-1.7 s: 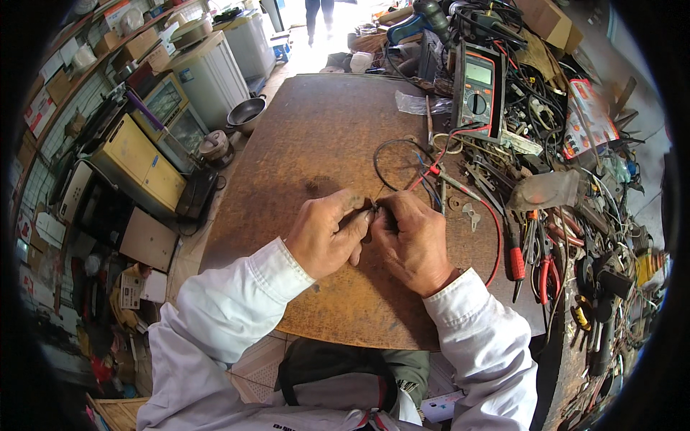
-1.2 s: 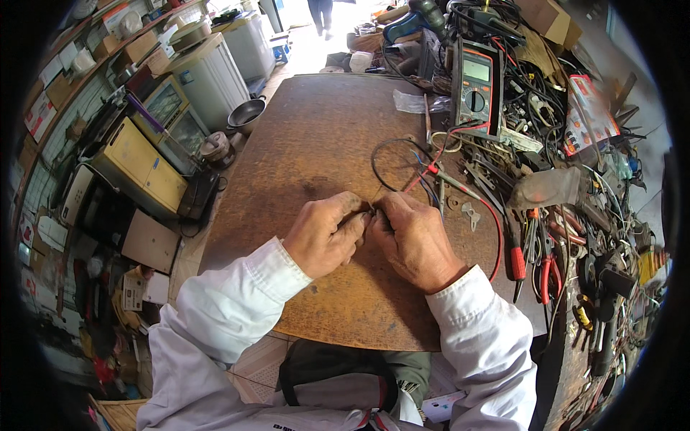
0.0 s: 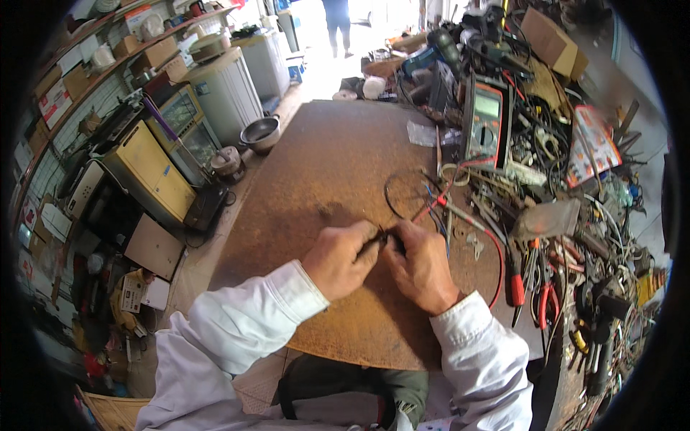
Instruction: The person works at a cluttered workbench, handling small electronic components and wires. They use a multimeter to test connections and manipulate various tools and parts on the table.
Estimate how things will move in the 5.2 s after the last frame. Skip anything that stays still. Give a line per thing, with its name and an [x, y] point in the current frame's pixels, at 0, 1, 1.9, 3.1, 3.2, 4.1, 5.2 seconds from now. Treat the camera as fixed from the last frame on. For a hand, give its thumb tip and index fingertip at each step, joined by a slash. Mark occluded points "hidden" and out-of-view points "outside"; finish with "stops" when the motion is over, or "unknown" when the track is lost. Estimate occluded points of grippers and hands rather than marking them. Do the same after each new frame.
small brass lock cylinder core: [383, 235] [381, 233] [379, 241] [382, 242] [380, 242] [384, 244] [372, 257]
left hand: [376, 240]/[372, 236] [376, 236]/[372, 246] [376, 242]/[362, 255] [383, 248]/[365, 250] [382, 248]/[364, 250] [380, 257]/[387, 225] [369, 278]/[375, 250]
right hand: [390, 245]/[398, 241] [390, 240]/[392, 237] [386, 252]/[395, 246] [382, 259]/[394, 250] [381, 258]/[394, 250] [383, 255]/[393, 246] [387, 262]/[388, 255]

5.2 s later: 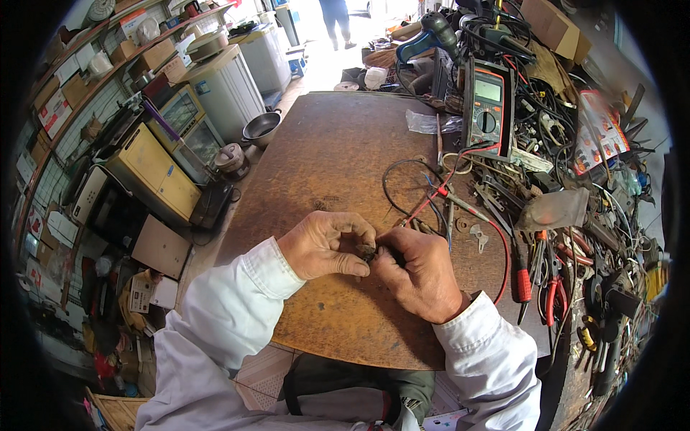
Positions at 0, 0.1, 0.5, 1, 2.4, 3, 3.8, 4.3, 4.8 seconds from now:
small brass lock cylinder core: [367, 252] [367, 251] [368, 259] [366, 258] [373, 260] [368, 251] [373, 260] [373, 264] [373, 268]
right hand: [382, 258]/[383, 251] [381, 258]/[382, 250] [381, 264]/[390, 257] [385, 264]/[381, 259] [392, 251]/[387, 255] [387, 248]/[378, 246] [389, 260]/[387, 252] [385, 267]/[386, 263] [389, 263]/[388, 265]

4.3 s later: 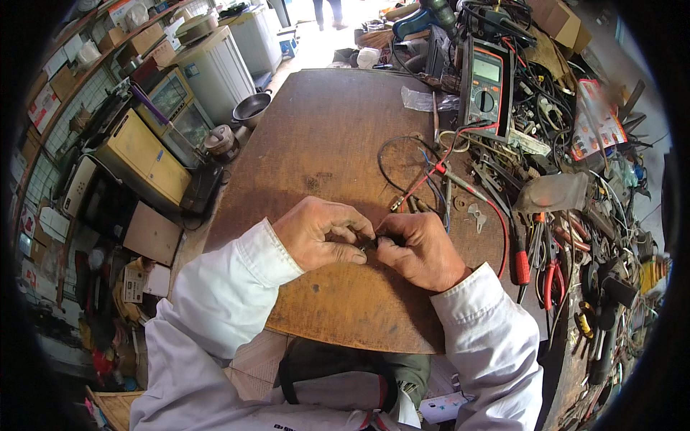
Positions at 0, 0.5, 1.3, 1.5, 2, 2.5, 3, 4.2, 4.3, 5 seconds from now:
small brass lock cylinder core: [369, 244] [369, 248] [364, 227] [364, 224] [363, 222] [364, 223] [369, 224] hidden hidden hidden
left hand: [362, 262]/[366, 236] [367, 263]/[370, 235] [357, 245]/[368, 213] [353, 242]/[365, 210] [354, 235]/[365, 204] [356, 232]/[369, 202] [361, 236]/[373, 206] [345, 217]/[356, 198] [345, 217]/[355, 199] [518, 205]/[508, 180]
right hand: [382, 247]/[382, 243] [386, 242]/[384, 245] [390, 226]/[385, 232] [387, 225]/[383, 226] [385, 229]/[381, 216] [383, 230]/[379, 216] [379, 235]/[382, 218] [445, 202]/[447, 200] [509, 198]/[509, 198] [583, 189]/[574, 188]

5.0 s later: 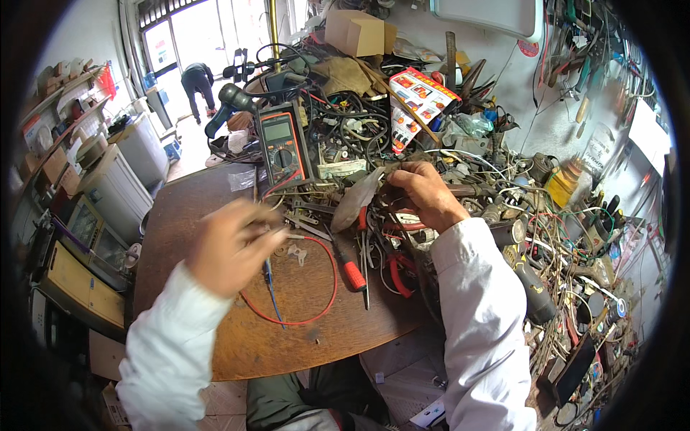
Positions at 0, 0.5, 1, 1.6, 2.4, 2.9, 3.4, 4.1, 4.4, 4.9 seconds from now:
left hand: [283, 234]/[276, 219] [363, 194]/[352, 196] [367, 196]/[371, 203] [365, 202]/[361, 202] [364, 197]/[364, 201] [362, 196]/[364, 203] [347, 191]/[343, 191] [358, 193]/[349, 191] [360, 193]/[351, 192] [250, 119]/[249, 118]
right hand: [390, 177]/[383, 182] [380, 176]/[375, 181] [377, 189]/[379, 190] [378, 205]/[387, 199] [379, 189]/[379, 184] [379, 193]/[375, 182] [374, 200]/[373, 192] [372, 192]/[372, 185] [378, 191]/[374, 179] [394, 181]/[393, 170]

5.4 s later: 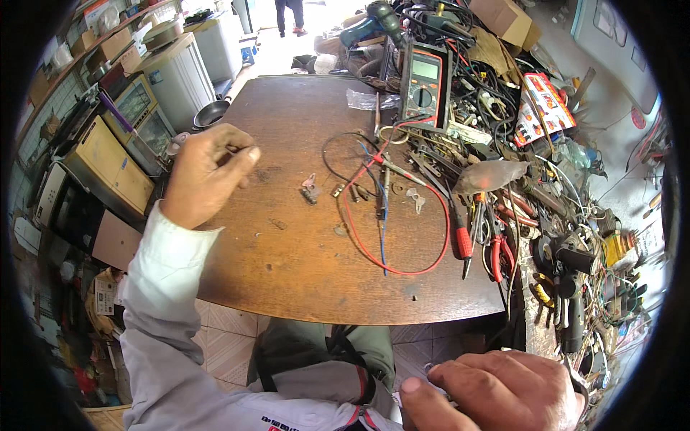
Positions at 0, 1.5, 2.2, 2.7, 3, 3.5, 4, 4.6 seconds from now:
small brass lock cylinder core: [308, 196] [308, 196] [308, 198] [315, 199] [317, 200] [307, 188] [302, 181] hidden
left hand: [258, 153]/[256, 155] [279, 233]/[284, 212] [298, 205]/[308, 186] [309, 208]/[312, 193] [310, 209]/[310, 193] [300, 195]/[299, 182] [296, 189]/[296, 168] [288, 189]/[288, 170]
right hand: [426, 406]/[405, 389] [396, 174]/[399, 170] [393, 173]/[396, 169] [336, 203]/[338, 185] [325, 212]/[320, 196] [334, 202]/[333, 191] [324, 200]/[325, 174] [398, 153]/[395, 146]

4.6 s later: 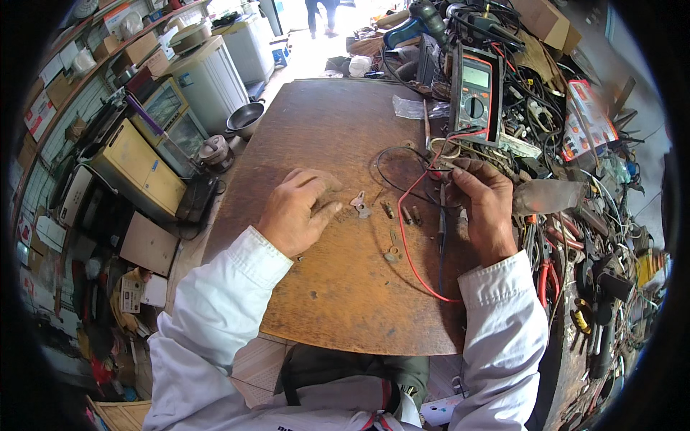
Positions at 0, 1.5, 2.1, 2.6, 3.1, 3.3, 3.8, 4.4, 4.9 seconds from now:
small brass lock cylinder core: hidden [364, 178] [369, 180] [370, 185] [368, 192] [370, 189] [371, 189] [372, 190] [375, 195]
short metal lock barrel: [388, 210] [388, 210] [388, 210] [388, 210] [388, 210] hidden hidden hidden [422, 221]
left hand: [336, 207]/[336, 186] [356, 175]/[365, 168] [358, 177]/[368, 171] [363, 181]/[369, 178] [361, 188]/[368, 183] [368, 196]/[374, 180] [368, 200]/[372, 182] [369, 201]/[373, 186] [370, 205]/[375, 191]
right hand: [455, 171]/[452, 163] [400, 229]/[410, 219] [406, 230]/[414, 215] [421, 208]/[423, 200] [432, 222]/[435, 223] [422, 240]/[434, 231] [422, 241]/[429, 233] [420, 221]/[425, 221] [424, 205]/[417, 209]

